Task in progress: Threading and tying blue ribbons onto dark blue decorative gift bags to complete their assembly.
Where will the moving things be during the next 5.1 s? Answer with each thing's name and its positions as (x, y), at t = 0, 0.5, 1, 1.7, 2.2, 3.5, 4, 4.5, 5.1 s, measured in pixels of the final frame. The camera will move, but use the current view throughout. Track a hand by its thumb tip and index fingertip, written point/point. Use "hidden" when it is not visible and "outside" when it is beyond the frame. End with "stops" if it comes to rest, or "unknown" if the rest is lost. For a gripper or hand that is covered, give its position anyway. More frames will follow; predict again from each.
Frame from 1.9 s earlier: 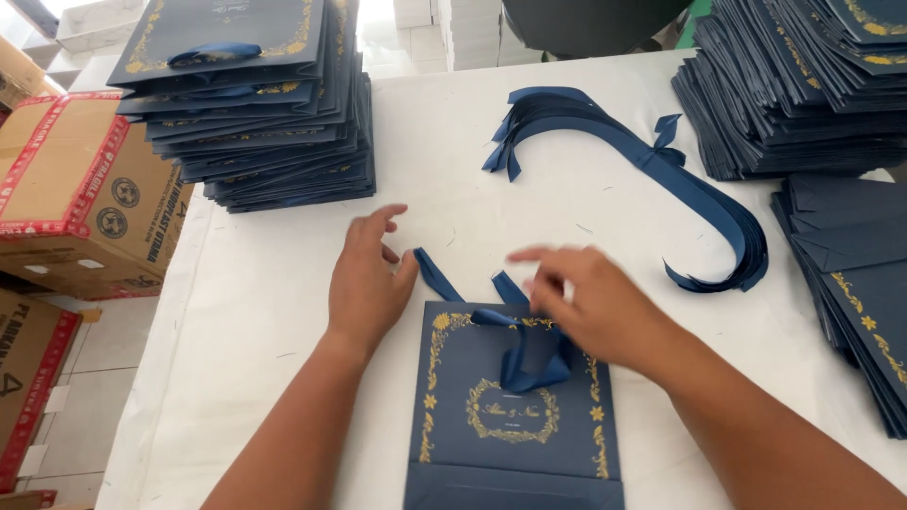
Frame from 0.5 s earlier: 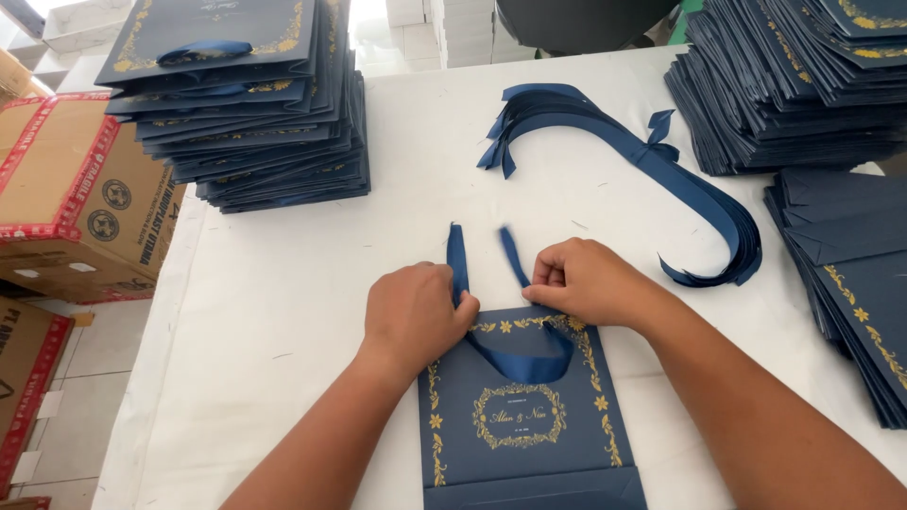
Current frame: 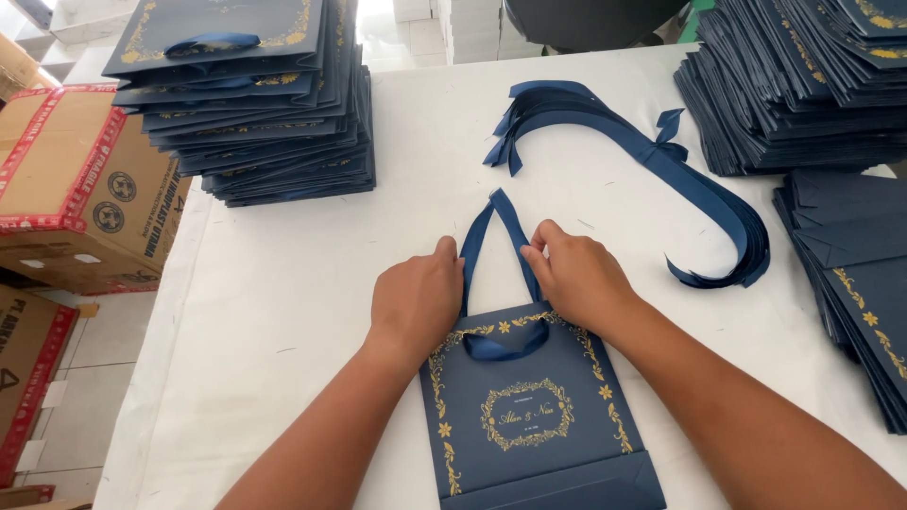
blue satin ribbon handle: (489, 248) (489, 241) (490, 229) (492, 226) (493, 226) (482, 244) (484, 244) (494, 241) (487, 251)
left hand: (454, 263)/(443, 273) (455, 287)/(440, 299) (450, 269)/(440, 277) (466, 261)/(454, 250) (516, 324)/(494, 308) (471, 227)/(468, 212) (483, 233)/(479, 225) (487, 226)/(482, 225) (497, 256)/(496, 232)
right hand: (532, 249)/(538, 260) (526, 274)/(534, 288) (529, 256)/(535, 269) (516, 237)/(534, 268) (520, 232)/(529, 247) (492, 248)/(492, 249) (487, 242)/(499, 237) (489, 227)/(484, 235) (483, 250)/(488, 259)

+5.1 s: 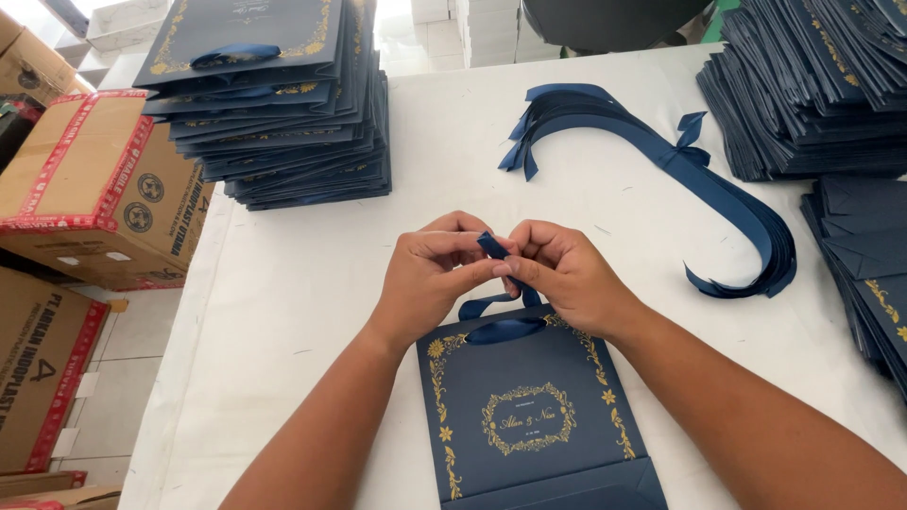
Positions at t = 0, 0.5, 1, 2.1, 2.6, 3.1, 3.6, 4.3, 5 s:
dark blue gift bag with gold border: (530, 419) (529, 418) (550, 386) (552, 399) stops
left hand: (513, 266)/(512, 241) (475, 218)/(477, 231) (445, 203)/(442, 219) (503, 266)/(495, 186) (493, 259)/(484, 178) (499, 251)/(481, 186) (502, 238)/(489, 213) (525, 273)/(511, 241) (501, 248)/(501, 245)
right hand: (499, 259)/(504, 267) (500, 264)/(498, 232) (511, 267)/(518, 249) (520, 260)/(504, 279) (506, 277)/(496, 280) (509, 258)/(509, 274) (524, 248)/(518, 242) (511, 257)/(525, 247) (511, 249)/(513, 240)

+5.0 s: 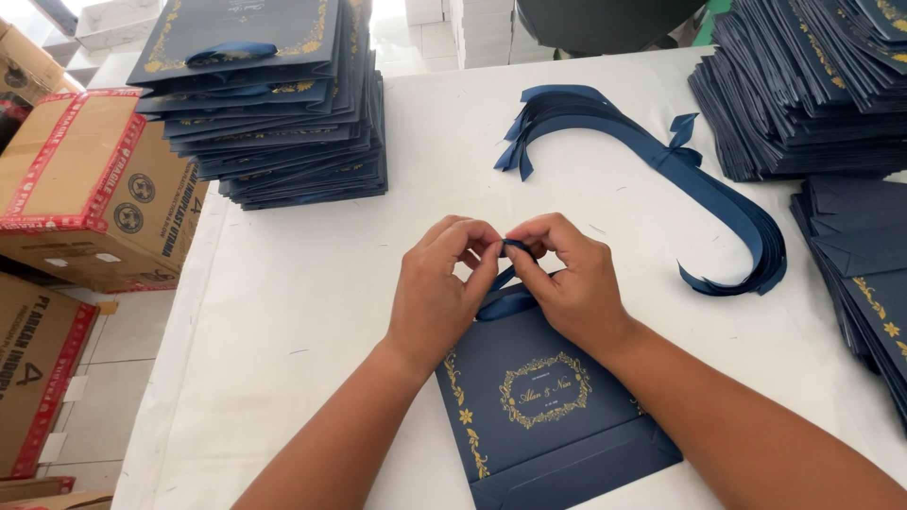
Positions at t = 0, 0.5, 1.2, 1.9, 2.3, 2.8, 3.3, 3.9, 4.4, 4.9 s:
dark blue gift bag with gold border: (546, 392) (546, 392) (543, 400) (565, 406) (560, 404) (547, 413) (540, 400) stops
blue satin ribbon handle: (510, 255) (512, 259) (492, 259) (492, 252) (493, 248) (509, 251) (518, 252) (507, 254) (518, 250) (527, 259)
left hand: (498, 246)/(499, 243) (506, 251)/(506, 241) (480, 247)/(487, 250) (486, 237)/(489, 243) (486, 232)/(488, 239) (516, 263)/(520, 243) (513, 260)/(523, 259) (519, 265)/(513, 247) (518, 258)/(523, 274) (525, 269)/(525, 289)
right hand: (508, 246)/(511, 238) (517, 252)/(521, 243) (498, 259)/(497, 252) (500, 262)/(491, 256) (509, 253)/(499, 261) (518, 236)/(521, 232) (524, 251)/(523, 239) (526, 238)/(524, 232) (533, 229)/(533, 245) (516, 270)/(517, 231)

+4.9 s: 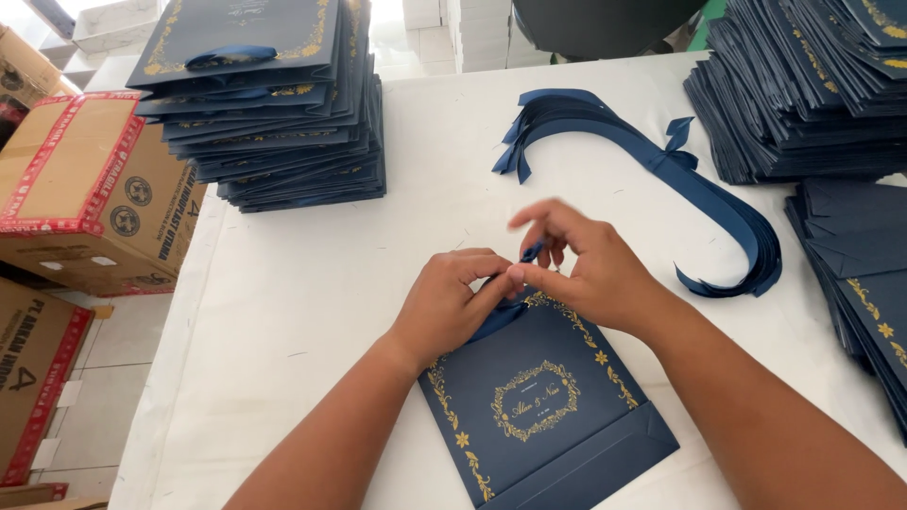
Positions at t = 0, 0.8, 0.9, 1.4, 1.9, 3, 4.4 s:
blue satin ribbon handle: (524, 261) (521, 271) (521, 261) (518, 264) (500, 281) (504, 282) (495, 269)
left hand: (523, 271)/(523, 291) (523, 283)/(515, 311) (526, 271)/(521, 298) (524, 278)/(520, 289) (510, 264)/(518, 265) (514, 264)/(513, 259) (505, 264)/(501, 275)
right hand: (514, 272)/(515, 233) (595, 206)/(604, 200) (582, 214)/(579, 194) (542, 247)/(536, 247) (523, 254)/(519, 258) (521, 250)/(522, 251) (518, 256)/(517, 261)

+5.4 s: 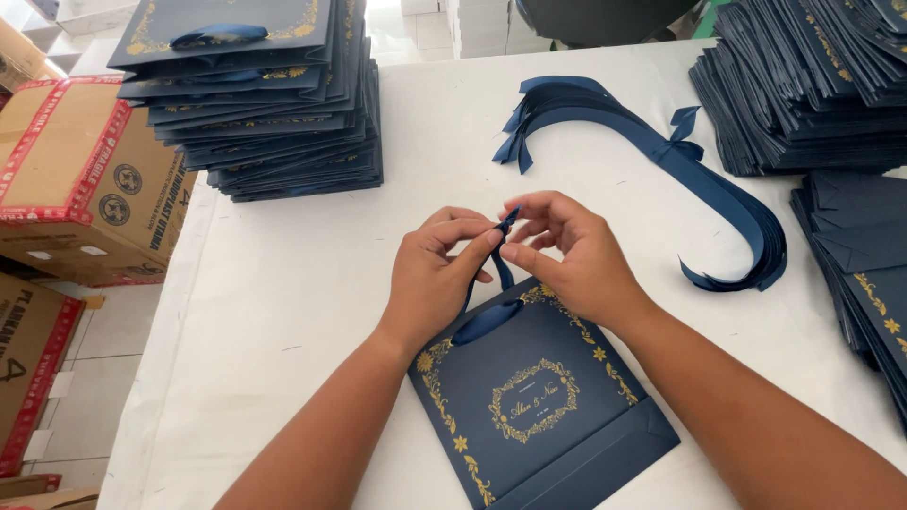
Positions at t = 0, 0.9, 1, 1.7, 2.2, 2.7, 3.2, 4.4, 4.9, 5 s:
dark blue gift bag with gold border: (536, 402) (557, 408) (555, 405) (600, 415) (542, 359) (517, 387) outside (560, 476) (605, 458) (603, 459)
blue satin ribbon handle: (500, 241) (495, 230) (509, 244) (657, 477) (525, 431) (500, 436) outside (538, 427) (561, 475) (553, 472)
left hand: (499, 234)/(504, 231) (475, 215)/(492, 212) (469, 220)/(464, 209) outside/(587, 504) (513, 422)/(537, 401) outside/(509, 448) (552, 501)/outside (490, 431)/(470, 455) outside/(543, 430) outside/(532, 442)
right hand: (501, 251)/(505, 211) (521, 229)/(518, 251) (535, 214)/(531, 230) (660, 358)/(684, 396) (552, 359)/(601, 364) (572, 379)/(548, 391) (572, 503)/(543, 476) outside/(596, 446) outside/(649, 472) outside/(651, 440)

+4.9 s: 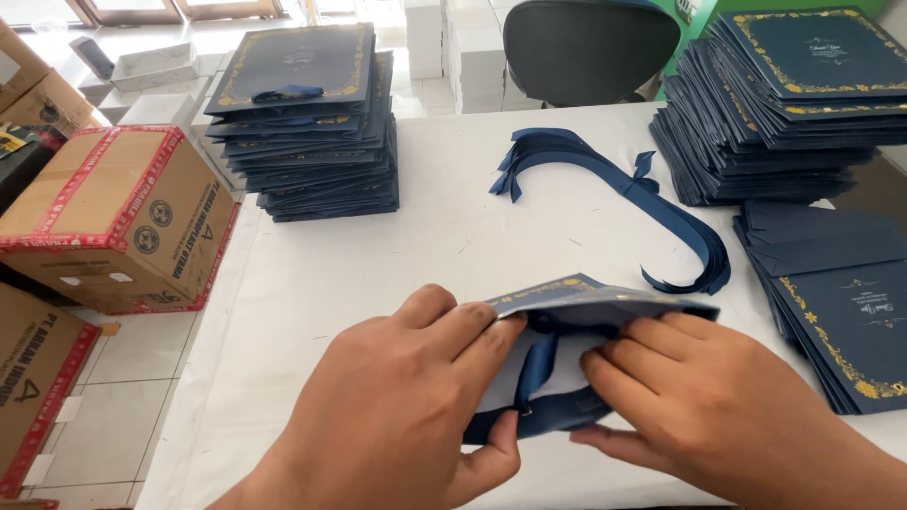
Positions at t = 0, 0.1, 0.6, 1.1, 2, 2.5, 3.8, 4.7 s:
dark blue gift bag with gold border: (564, 354) (563, 354) (570, 328) (565, 322) (558, 334) (550, 314) (516, 305) (542, 351)
blue satin ribbon handle: (536, 368) (530, 365) (537, 345) (545, 322) (550, 298) (536, 333) (539, 326) hidden
left hand: (512, 419)/(520, 322) (510, 418)/(514, 331) (590, 441)/(560, 386) (480, 336)/(521, 315) (493, 301)/(491, 317) (485, 325)/(492, 319) (500, 337)/(485, 335) (476, 305)/(469, 259)
right hand: (568, 428)/(598, 375) (581, 413)/(598, 350) (583, 497)/(597, 427) (601, 394)/(625, 304) (639, 275)/(636, 256) (633, 319)/(629, 290) (529, 363)/(528, 300) (517, 467)/(505, 413)

